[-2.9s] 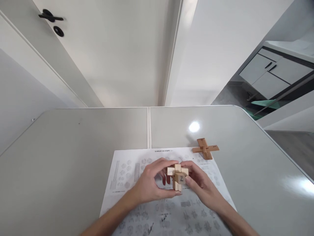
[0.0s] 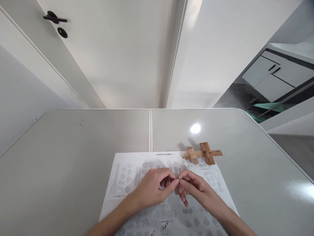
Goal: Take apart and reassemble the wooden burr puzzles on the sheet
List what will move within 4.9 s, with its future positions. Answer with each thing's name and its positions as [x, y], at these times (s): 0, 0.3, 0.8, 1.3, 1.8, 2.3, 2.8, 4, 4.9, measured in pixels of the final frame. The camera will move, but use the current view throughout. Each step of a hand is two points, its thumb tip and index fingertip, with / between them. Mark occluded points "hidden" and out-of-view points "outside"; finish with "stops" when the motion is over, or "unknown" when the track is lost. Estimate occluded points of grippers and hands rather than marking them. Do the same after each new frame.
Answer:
right hand: [181, 180]/[180, 187] [181, 179]/[180, 187] [181, 180]/[179, 188] [181, 180]/[179, 188] [181, 180]/[180, 187] [181, 179]/[180, 187] [180, 178]/[179, 187] [184, 172]/[182, 182] [211, 158]/[206, 165]

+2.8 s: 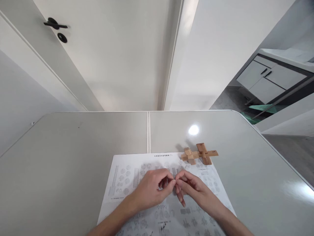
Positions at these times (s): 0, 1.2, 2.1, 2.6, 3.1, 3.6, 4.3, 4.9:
dark wooden notched slat 1: [207, 153] [207, 153] [207, 154] [207, 154] [215, 159] [184, 184] [175, 178] [176, 180]
dark wooden slotted slat: [204, 153] [204, 153] [204, 153] [203, 152] [213, 162] [184, 186] [173, 182] [174, 183]
dark wooden notched slat 2: [204, 153] [204, 153] [205, 153] [204, 153] [211, 159] [184, 184] [171, 180] [172, 182]
left hand: [174, 182]/[172, 190] [173, 182]/[172, 189] [173, 183]/[171, 189] [173, 183]/[171, 189] [173, 183]/[171, 189] [183, 218]/[176, 165] [180, 209]/[176, 164] [180, 213]/[177, 164]
right hand: [178, 179]/[177, 188] [182, 173]/[180, 183] [208, 158]/[203, 166] [207, 157]/[204, 162] [203, 165]/[193, 167] [180, 191]/[179, 199] [186, 180]/[185, 190] [185, 178]/[191, 197]

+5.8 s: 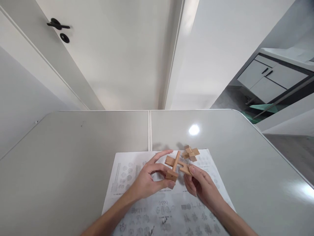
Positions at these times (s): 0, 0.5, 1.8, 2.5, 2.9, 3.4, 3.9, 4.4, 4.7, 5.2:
dark wooden notched slat 1: [172, 175] [147, 153] [142, 156] [137, 160] stops
dark wooden slotted slat: [176, 163] [175, 164] [173, 171] [170, 179] [170, 181] [166, 175] [164, 176] [155, 168] [153, 169] [154, 180]
dark wooden notched slat 2: [180, 166] [180, 165] [177, 172] [176, 179] [177, 180] [180, 178] [179, 178] [172, 182] [168, 186] [171, 184]
left hand: [177, 186]/[174, 181] [149, 147]/[149, 148] [145, 150]/[143, 151] [173, 207]/[176, 163] [172, 208]/[175, 165] [168, 200]/[170, 161] [165, 199]/[167, 160] [157, 187]/[162, 157] [155, 187]/[162, 158] [170, 207]/[176, 168]
right hand: [189, 166]/[192, 182] [190, 166]/[193, 183] [187, 172]/[191, 189] [185, 178]/[191, 195] [187, 179]/[195, 195] [190, 176]/[198, 191] [188, 177]/[197, 192] [181, 183]/[190, 199] [179, 181]/[181, 195] [176, 176]/[172, 174]

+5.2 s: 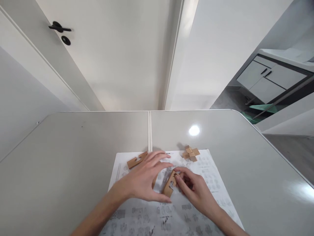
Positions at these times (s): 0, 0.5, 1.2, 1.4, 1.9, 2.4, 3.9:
dark wooden slotted slat: [154, 180] [156, 181] [136, 163] [134, 168] [134, 168] [133, 164] [133, 164]
dark wooden notched slat 2: [171, 184] [164, 183] [143, 164] [142, 166] [142, 166] stops
light wooden notched block 1: [191, 154] [191, 154] [191, 154] [191, 154] [191, 154] [191, 154] [176, 181]
light wooden notched block 3: [191, 154] [191, 154] [191, 154] [191, 154] [191, 154] [191, 154] [173, 178]
light wooden notched block 2: [191, 154] [191, 154] [191, 154] [191, 154] [191, 154] [191, 154] [180, 180]
left hand: [170, 207]/[176, 168] [164, 202]/[174, 173] [145, 178]/[150, 156] [142, 157]/[143, 151] [147, 163]/[148, 155] [168, 175]/[171, 175] [187, 207]/[180, 172]
right hand: [176, 176]/[172, 174] [176, 177]/[173, 176] [177, 179]/[172, 178] [177, 179]/[173, 179] [177, 179]/[172, 179] [189, 162]/[183, 172] [181, 186]/[181, 198]

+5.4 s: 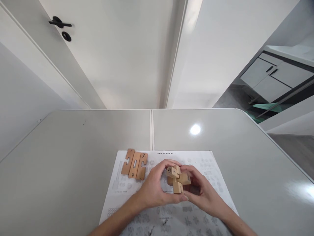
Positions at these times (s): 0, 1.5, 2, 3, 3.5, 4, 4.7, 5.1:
light wooden notched block 1: [178, 182] [176, 182] [179, 187] [127, 204] [120, 205] [121, 200] [119, 206] [119, 205]
light wooden notched block 3: [174, 174] [176, 175] [179, 183] [141, 202] [132, 202] stops
light wooden notched block 2: [182, 179] [192, 188] [196, 190] [156, 213] [143, 214] [148, 196] [140, 194] [141, 195]
left hand: [189, 203]/[179, 171] [187, 209]/[181, 169] [191, 216]/[182, 175] [129, 218]/[126, 194] [123, 219]/[122, 196] [120, 213]/[119, 187] [113, 204]/[116, 189] [111, 204]/[116, 190]
right hand: [180, 190]/[178, 172] [194, 175]/[179, 176] [186, 190]/[186, 196] [144, 212]/[154, 221] [134, 219]/[139, 220] [153, 209]/[142, 198] [155, 218]/[139, 205] [152, 219]/[142, 205]

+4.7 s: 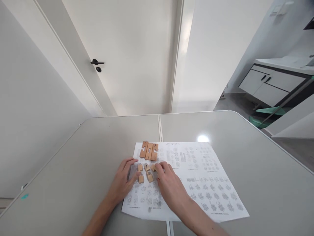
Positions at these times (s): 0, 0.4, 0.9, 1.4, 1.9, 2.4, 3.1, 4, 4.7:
left hand: [137, 169]/[138, 162] [136, 167]/[138, 162] [133, 155]/[133, 152] [133, 133]/[133, 132] [136, 132]/[134, 134] stops
right hand: [166, 181]/[154, 171] [164, 178]/[157, 170] [180, 156]/[178, 158] [182, 150]/[181, 155] stops

